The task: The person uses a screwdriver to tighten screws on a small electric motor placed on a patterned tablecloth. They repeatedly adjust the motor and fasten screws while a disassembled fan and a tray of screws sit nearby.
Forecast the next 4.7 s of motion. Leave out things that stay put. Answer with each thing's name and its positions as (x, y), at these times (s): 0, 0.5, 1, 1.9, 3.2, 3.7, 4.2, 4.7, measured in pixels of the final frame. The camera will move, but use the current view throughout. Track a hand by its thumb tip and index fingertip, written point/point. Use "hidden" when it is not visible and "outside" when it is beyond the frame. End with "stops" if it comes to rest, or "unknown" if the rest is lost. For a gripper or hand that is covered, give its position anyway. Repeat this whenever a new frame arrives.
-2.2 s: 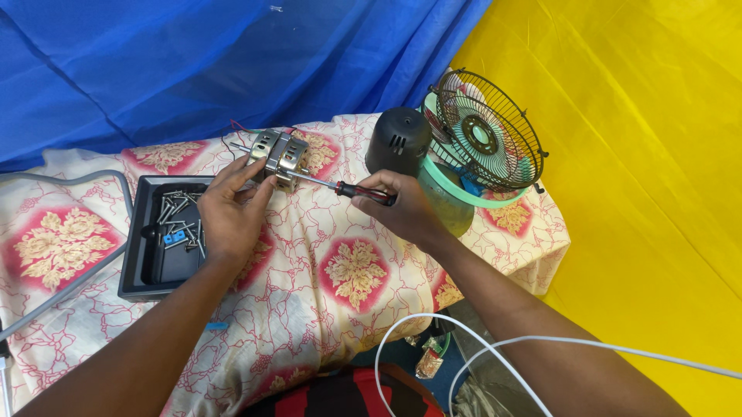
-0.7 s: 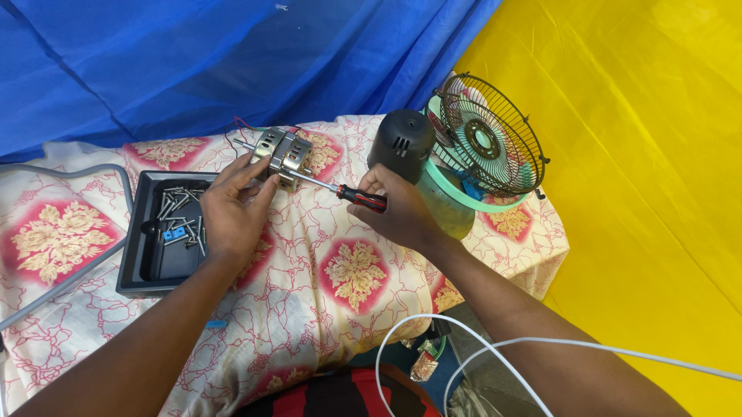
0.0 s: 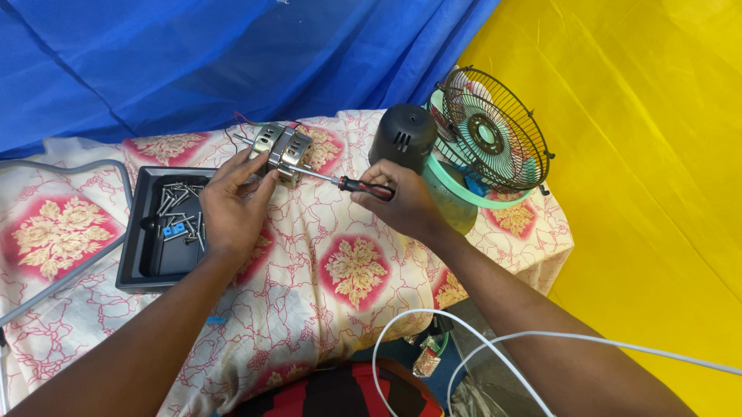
red and black screwdriver: (347, 183) (346, 184) (345, 185) (344, 187) (341, 184) (327, 190) (320, 194) (315, 203)
left hand: (275, 176)/(265, 150) (274, 177)/(265, 151) (275, 176)/(265, 151) (276, 176)/(266, 150) (274, 173)/(264, 152) (265, 169)/(258, 152) (259, 168)/(256, 151) (255, 166)/(254, 151)
right hand: (355, 198)/(365, 188) (355, 199)/(364, 187) (354, 203)/(366, 189) (354, 186)/(358, 201) (350, 200)/(350, 178) (330, 202)/(327, 181) (318, 215)/(313, 180) (321, 196)/(304, 193)

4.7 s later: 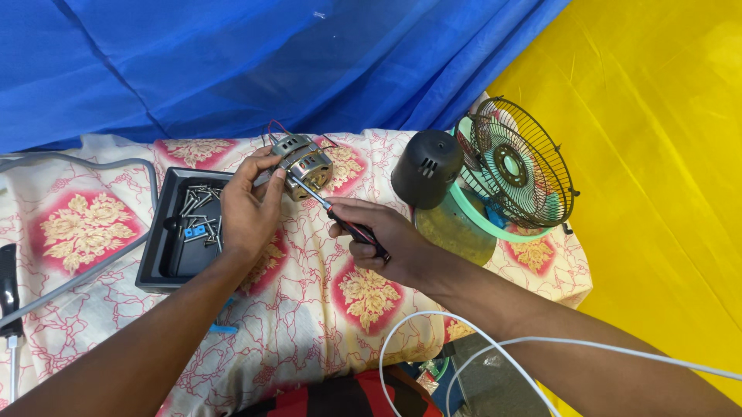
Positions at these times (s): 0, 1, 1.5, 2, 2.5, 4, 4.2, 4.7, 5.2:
small metal electric motor: (301, 163) (304, 162) (303, 162) (303, 161) (300, 161) (300, 156) (294, 144) (282, 119) (314, 168)
red and black screwdriver: (336, 214) (339, 201) (335, 208) (337, 203) (333, 203) (377, 211) (377, 211) (377, 213) (374, 202)
left hand: (281, 173)/(281, 159) (284, 171)/(283, 158) (282, 171)/(281, 159) (285, 171)/(282, 162) (282, 170)/(282, 161) (300, 154)/(280, 128) (271, 137)/(289, 126) (229, 106)/(287, 98) (326, 190)/(289, 143)
right hand: (343, 209)/(326, 204) (336, 210)/(341, 202) (335, 202)/(335, 218) (337, 214)/(332, 196) (333, 219)/(327, 203) (376, 233)/(384, 208) (374, 234)/(383, 210) (375, 235)/(383, 210) (375, 211)/(382, 201)

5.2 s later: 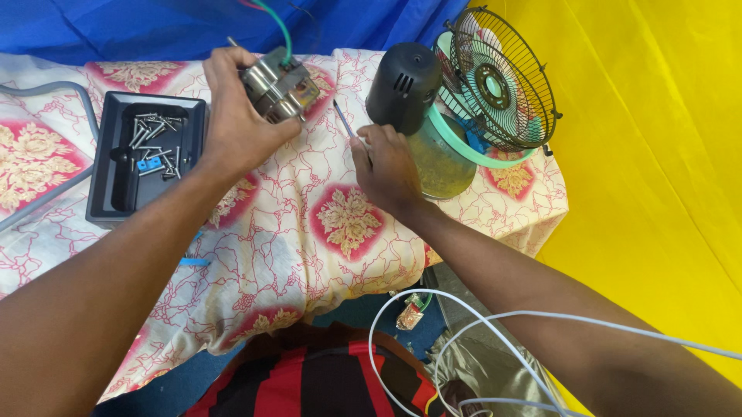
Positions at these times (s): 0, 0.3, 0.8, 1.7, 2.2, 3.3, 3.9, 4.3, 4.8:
small metal electric motor: (278, 87) (292, 102) (275, 113) (278, 102) (287, 94) (294, 93) stops
black plastic motor cover: (405, 87) (405, 87) (405, 87) (405, 87) (405, 87) (405, 87) (409, 75) (371, 59) (377, 47)
mint green plastic ring: (475, 156) (475, 156) (475, 156) (475, 156) (475, 156) (475, 156) (490, 138) (441, 128) (446, 82)
left hand: (296, 119)/(247, 60) (307, 138)/(277, 78) (285, 157)/(269, 105) (296, 127)/(259, 81) (297, 125)/(274, 83) (352, 93)/(328, 35) (417, 100)/(396, 26) (386, 87)/(359, 8) (432, 38)/(407, 42)
right hand: (352, 142)/(359, 132) (314, 155)/(330, 123) (340, 172)/(338, 148) (409, 167)/(418, 153) (436, 148)/(441, 128) (431, 151)/(441, 130) (431, 152)/(447, 122) (440, 142)/(446, 129) (441, 122)/(447, 111)

